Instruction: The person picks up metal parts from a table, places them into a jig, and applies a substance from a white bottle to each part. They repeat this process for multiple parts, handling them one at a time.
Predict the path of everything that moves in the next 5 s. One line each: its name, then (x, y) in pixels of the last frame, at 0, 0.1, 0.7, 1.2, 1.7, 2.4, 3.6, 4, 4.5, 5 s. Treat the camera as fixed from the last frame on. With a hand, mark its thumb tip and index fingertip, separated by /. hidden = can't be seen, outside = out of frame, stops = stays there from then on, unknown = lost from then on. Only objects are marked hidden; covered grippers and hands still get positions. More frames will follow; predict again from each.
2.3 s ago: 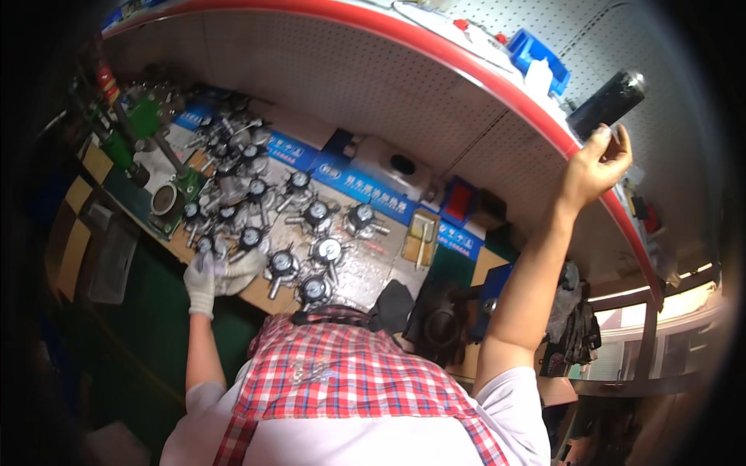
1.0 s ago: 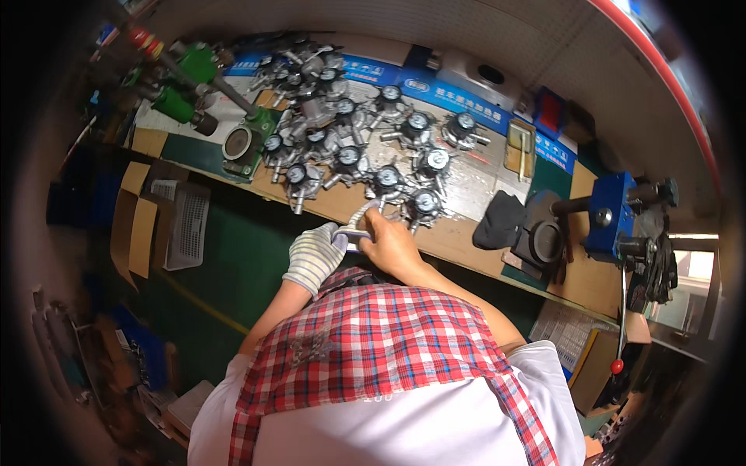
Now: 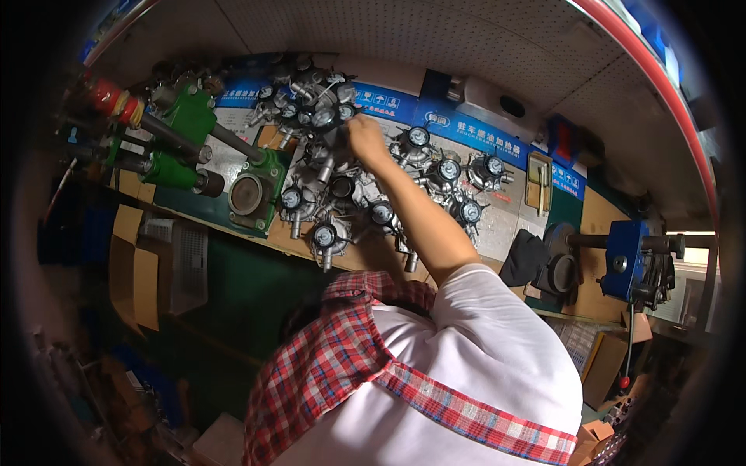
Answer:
metal pump with black cap: (326, 123) (354, 105) (469, 133) stops
metal pump with black cap: (343, 97) (343, 97) (343, 97) (343, 97) (334, 90) (430, 115) stops
metal pump with black cap: hidden hidden (304, 69) (304, 69) (304, 69) (304, 69) (290, 71) (349, 70) (377, 77) (377, 77)
metal pump with black cap: (289, 113) (289, 113) (289, 113) (289, 113) (289, 113) (289, 113) (289, 113) (289, 113) (295, 110) (329, 88)
left hand: (266, 376)/(268, 383) (268, 379)/(270, 386) (229, 340)/(230, 346) (230, 312)/(230, 318) (225, 313)/(224, 319) (233, 316)/(233, 322) (238, 343)/(241, 350) (238, 335)/(240, 343) (239, 313)/(244, 321) (249, 333)/(253, 343)
right hand: (347, 119)/(347, 124) (383, 97)/(377, 103) (487, 137)/(482, 137) (327, 104)/(338, 105) (355, 71)/(349, 82) (415, 98)/(424, 95) (304, 84)/(303, 66) (351, 75)/(358, 60) (290, 126)/(295, 109) (324, 95)/(331, 78)

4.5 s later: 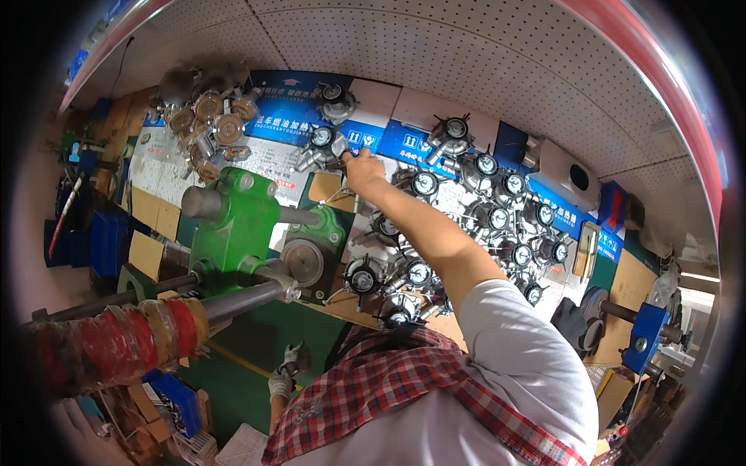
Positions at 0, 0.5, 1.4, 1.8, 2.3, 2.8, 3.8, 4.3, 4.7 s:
metal pump with black cap: (358, 170) (397, 143) (408, 147) stops
metal pump with black cap: (335, 101) (335, 101) (335, 101) (334, 109) (365, 118) (579, 302) (555, 307) stops
left hand: (285, 366)/(288, 372) (294, 383)/(298, 391) (294, 391)/(295, 400) (295, 388)/(294, 397) (292, 379)/(284, 384) (304, 321)/(291, 322) (442, 329)/(430, 304) (442, 374)/(428, 357) (433, 434)/(425, 428)
right hand: (346, 181)/(349, 158) (384, 143)/(391, 121) (334, 193)/(332, 170) (327, 113)/(321, 92) (371, 120)/(369, 82) (580, 305)/(600, 290) (457, 412)/(459, 417) (455, 412)/(455, 415) (426, 432)/(421, 421)

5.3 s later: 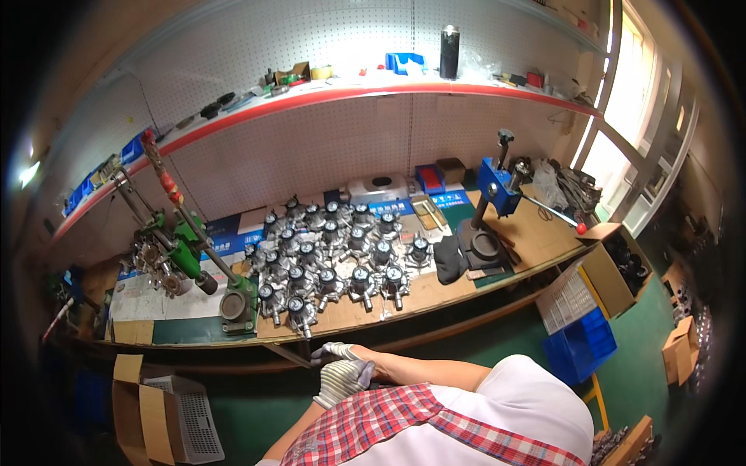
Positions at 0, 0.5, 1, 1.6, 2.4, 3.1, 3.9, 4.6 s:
white squeeze bottle: (415, 70) (415, 70) (415, 70) (415, 70) (415, 70) (417, 69) (376, 84) (379, 195)
left hand: (372, 366)/(361, 369) (355, 359)/(349, 357) (371, 336)/(359, 342) (380, 350)/(369, 366) (334, 344)/(329, 347) (330, 441)/(328, 446) (223, 322)/(220, 324) (256, 268)/(246, 272)
right hand: (326, 348)/(315, 354) (363, 373)/(345, 361) (339, 331)/(337, 319) (329, 336)/(325, 337) (353, 247)/(353, 252) (413, 57)/(422, 66) (374, 88)/(370, 83) (378, 202)/(385, 200)

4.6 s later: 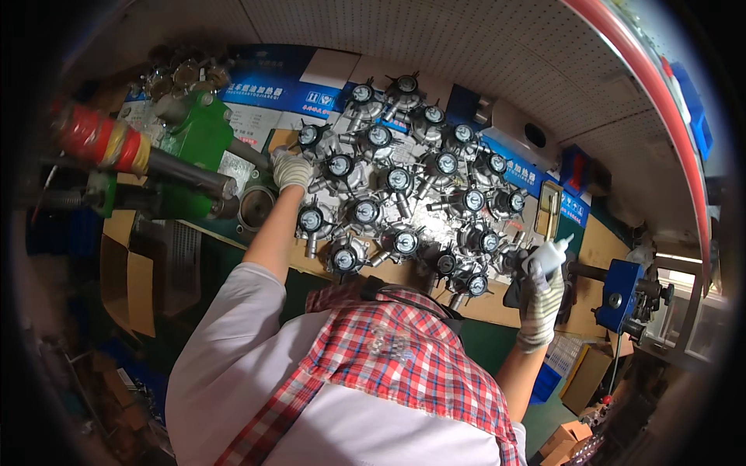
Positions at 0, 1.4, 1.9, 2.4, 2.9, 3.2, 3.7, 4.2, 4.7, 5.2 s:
white squeeze bottle: (545, 259) (521, 262) (506, 279) (486, 288) (478, 291) (477, 289) (475, 288) (506, 268) (543, 297) (543, 310)
metal pump with black cap: (310, 141) (321, 128) (337, 188) (456, 315) (460, 312) (467, 317) (462, 319) (420, 263) (286, 116) (300, 124)
left hand: (302, 152)/(286, 151) (317, 152)/(308, 141) (331, 195)/(328, 183) (402, 308)/(396, 282) (402, 312)/(397, 287) (415, 317)/(406, 292) (406, 321)/(402, 292) (368, 227)/(361, 239) (292, 136)/(291, 134) (343, 140)/(335, 137)
right hand: (536, 260)/(541, 246) (514, 267)/(522, 250) (520, 255)/(515, 226) (475, 286)/(474, 268) (463, 289)/(473, 262) (462, 285)/(472, 261) (463, 285)/(473, 266) (502, 268)/(503, 260) (549, 293)/(540, 291) (553, 307)/(545, 303)

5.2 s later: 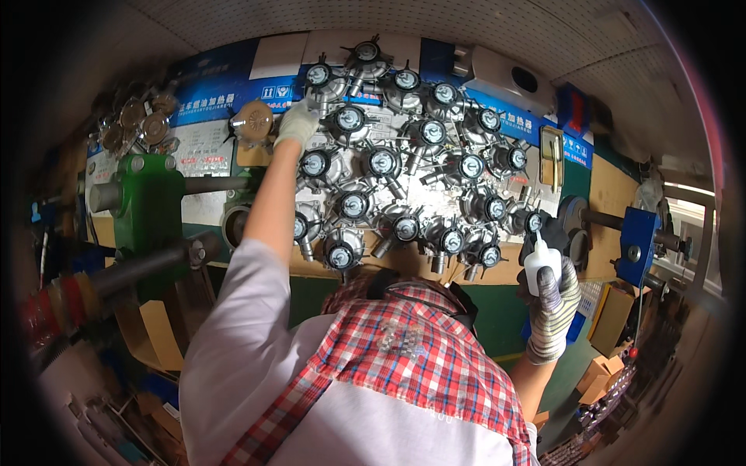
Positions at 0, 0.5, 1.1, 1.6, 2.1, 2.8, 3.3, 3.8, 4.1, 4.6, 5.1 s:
white squeeze bottle: (542, 267) (552, 291) (545, 257) (535, 248) (485, 254) (471, 248) (470, 241) (454, 229) (449, 221) (521, 225) (536, 251)
metal pump with black cap: (322, 82) (311, 62) (308, 82) (364, 174) (502, 327) (486, 305) (471, 291) (435, 259) (420, 247) (287, 44) hidden
left hand: (312, 115)/(305, 113) (311, 101)/(294, 86) (299, 76)/(287, 78) (300, 144)/(292, 141) (428, 270)/(423, 263) (438, 268)/(428, 262) (413, 263)/(412, 256) (386, 239)/(380, 233) (375, 223)/(368, 226) (282, 75)/(283, 74) (313, 71)/(287, 73)
right hand: (548, 269)/(542, 261) (558, 288)/(549, 280) (553, 259)/(540, 249) (546, 260)/(528, 236) (481, 262)/(482, 238) (471, 255)/(478, 234) (467, 250)/(478, 228) (452, 234)/(459, 221) (446, 226)/(455, 215) (526, 221)/(520, 216) (543, 245)/(533, 244)

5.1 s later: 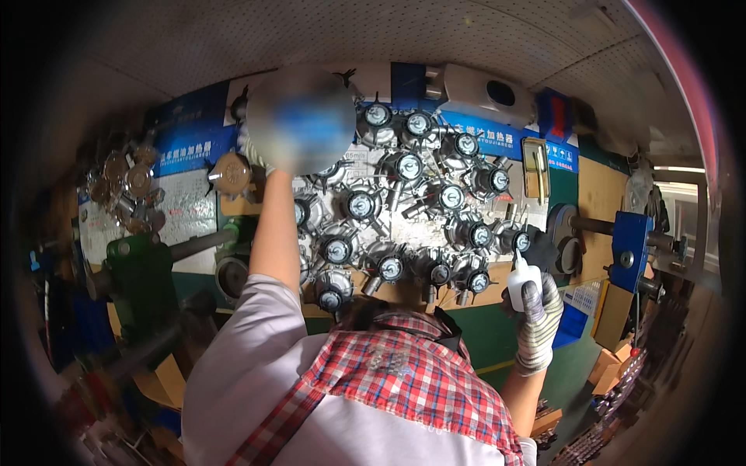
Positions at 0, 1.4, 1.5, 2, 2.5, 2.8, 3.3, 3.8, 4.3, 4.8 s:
white squeeze bottle: (525, 284) (483, 329) (480, 324) (485, 328) (509, 300) (535, 304) (540, 306) (542, 304) (540, 305) (529, 316)
metal pump with black cap: (375, 120) (375, 120) (375, 120) (375, 120) (375, 120) (375, 120) (375, 120) (375, 120) (349, 104) (440, 308)
metal pump with black cap: hidden (449, 360) (451, 356) (465, 372) (407, 299) (297, 80) (278, 88) stops
left hand: (274, 116)/(248, 121) (406, 377)/(401, 343) (404, 370)/(402, 340) (421, 381)/(408, 356) (342, 267)/(341, 271) (299, 107)/(299, 101) (285, 104)/(261, 106) (327, 120)/(335, 97) (315, 108)/(323, 95) (357, 247)/(350, 220)
right hand: (532, 280)/(522, 275) (484, 339)/(490, 318) (479, 338)/(487, 309) (485, 338)/(490, 315) (509, 309)/(507, 292) (544, 306)/(531, 294) (553, 304)/(538, 296) (555, 308)/(536, 295) (555, 308)/(535, 288) (542, 327)/(522, 293)

